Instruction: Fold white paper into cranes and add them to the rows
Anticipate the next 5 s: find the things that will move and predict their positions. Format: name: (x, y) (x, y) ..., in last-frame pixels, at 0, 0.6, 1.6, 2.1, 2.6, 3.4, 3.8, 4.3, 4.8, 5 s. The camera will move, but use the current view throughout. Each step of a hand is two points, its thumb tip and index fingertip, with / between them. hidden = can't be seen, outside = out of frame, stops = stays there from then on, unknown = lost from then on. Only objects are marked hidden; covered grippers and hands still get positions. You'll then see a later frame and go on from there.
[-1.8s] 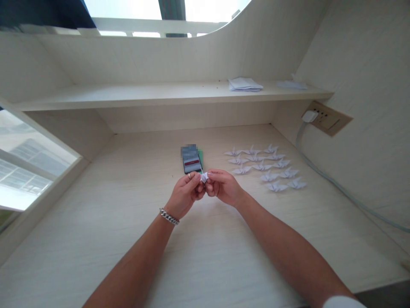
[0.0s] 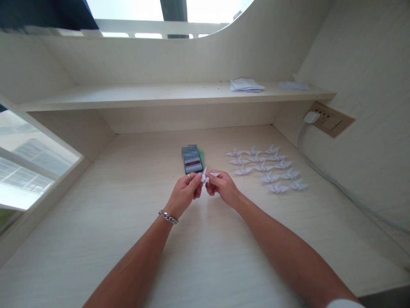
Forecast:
left hand: (203, 175)/(200, 188) (205, 177)/(199, 187) (204, 177)/(200, 186) (201, 174)/(198, 184) (206, 177)/(204, 185) (206, 177)/(204, 189) (204, 177)/(198, 190) (200, 174)/(198, 177) (201, 177)/(199, 181) (202, 177)/(199, 183)
right hand: (205, 173)/(208, 184) (205, 174)/(208, 185) (208, 171)/(209, 182) (218, 163)/(220, 177) (206, 176)/(207, 176) (209, 173)/(209, 175) (208, 173)/(209, 175) (209, 174)/(209, 177) (206, 177)/(207, 181) (204, 179)/(206, 184)

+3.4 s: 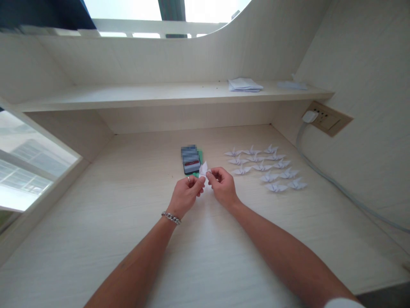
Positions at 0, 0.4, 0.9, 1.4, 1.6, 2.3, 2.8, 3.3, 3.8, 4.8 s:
white paper crane: (204, 171) (204, 173) (203, 175) (201, 179) (200, 181) (202, 177) (201, 178) (201, 180) (201, 172) (203, 180)
left hand: (205, 177)/(203, 189) (203, 177)/(197, 190) (199, 173)/(197, 177) (200, 176)/(198, 181) (200, 177)/(198, 183) (200, 176)/(198, 179) (199, 176)/(197, 180) (200, 178)/(198, 181) (200, 174)/(199, 179) (202, 177)/(200, 182)
right hand: (207, 173)/(208, 174) (207, 173)/(207, 175) (208, 174)/(208, 177) (204, 177)/(206, 181) (202, 178)/(205, 183) (205, 175)/(206, 179) stops

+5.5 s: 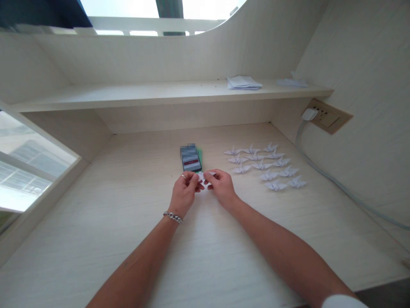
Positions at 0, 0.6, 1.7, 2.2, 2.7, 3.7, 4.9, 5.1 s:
white paper crane: (201, 177) (202, 177) (203, 181) (203, 181) (203, 182) (203, 178) (209, 181) (205, 186)
left hand: (201, 175)/(198, 180) (200, 174)/(198, 180) (202, 177)/(199, 182) (201, 177)/(199, 182) (202, 178)/(198, 183) (202, 177)/(198, 182) (194, 179)/(192, 190) (194, 185)/(194, 193)
right hand: (203, 172)/(204, 174) (204, 172)/(203, 175) (202, 173)/(205, 181) (202, 174)/(205, 181) (200, 175)/(203, 182) (206, 170)/(205, 179) (212, 173)/(215, 182) (208, 178)/(210, 186)

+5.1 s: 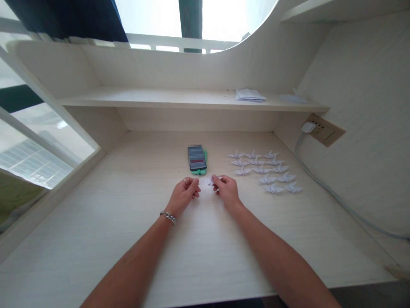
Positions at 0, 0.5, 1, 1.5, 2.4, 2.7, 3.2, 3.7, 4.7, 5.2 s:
white paper crane: (209, 182) (204, 185) (204, 186) (209, 180) (201, 183) (201, 184) (203, 185) (202, 186) (204, 186) (238, 182)
left hand: (200, 178)/(199, 187) (201, 183)/(198, 190) (202, 183)/(198, 191) (196, 180)/(194, 185) (205, 187)/(200, 182) (206, 189)/(200, 183) (201, 185)/(199, 186) (201, 184)/(199, 187) (206, 184)/(203, 188) (240, 178)/(234, 181)
right hand: (212, 175)/(213, 183) (211, 176)/(213, 187) (211, 178)/(212, 185) (213, 178)/(215, 184) (208, 182)/(208, 185) (207, 185)/(206, 188) (207, 185)/(207, 187) (206, 186)/(205, 189) (210, 185)/(209, 187) (243, 184)/(242, 187)

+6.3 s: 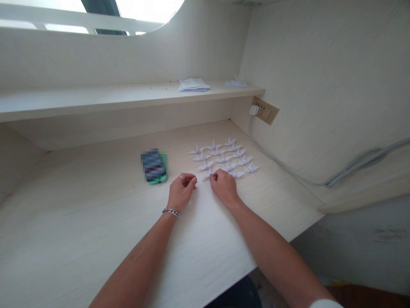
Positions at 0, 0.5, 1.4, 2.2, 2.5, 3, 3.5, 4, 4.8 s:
white paper crane: (238, 174) (238, 174) (234, 175) (213, 183) stops
right hand: (213, 174)/(213, 177) (210, 175)/(213, 177) (234, 175)/(235, 177) (216, 182)/(218, 186) (215, 182)/(217, 186) (216, 181)/(223, 184) (229, 168)/(231, 169) (231, 168)/(231, 170) (236, 169)/(237, 171)

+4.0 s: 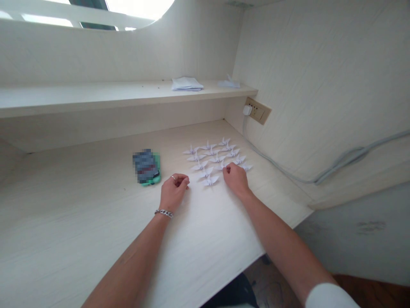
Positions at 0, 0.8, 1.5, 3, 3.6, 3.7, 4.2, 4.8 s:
white paper crane: (247, 167) (247, 167) (244, 167) (227, 174) stops
white paper crane: (239, 160) (239, 160) (239, 160) (239, 160) (238, 161) (237, 161) (240, 164) (220, 194)
right hand: (226, 168)/(225, 170) (230, 169)/(232, 171) (247, 168)/(247, 169) (239, 167)/(238, 170) (241, 161)/(242, 160) (241, 161)/(241, 160) (243, 165)/(243, 166) (223, 193)/(223, 196)

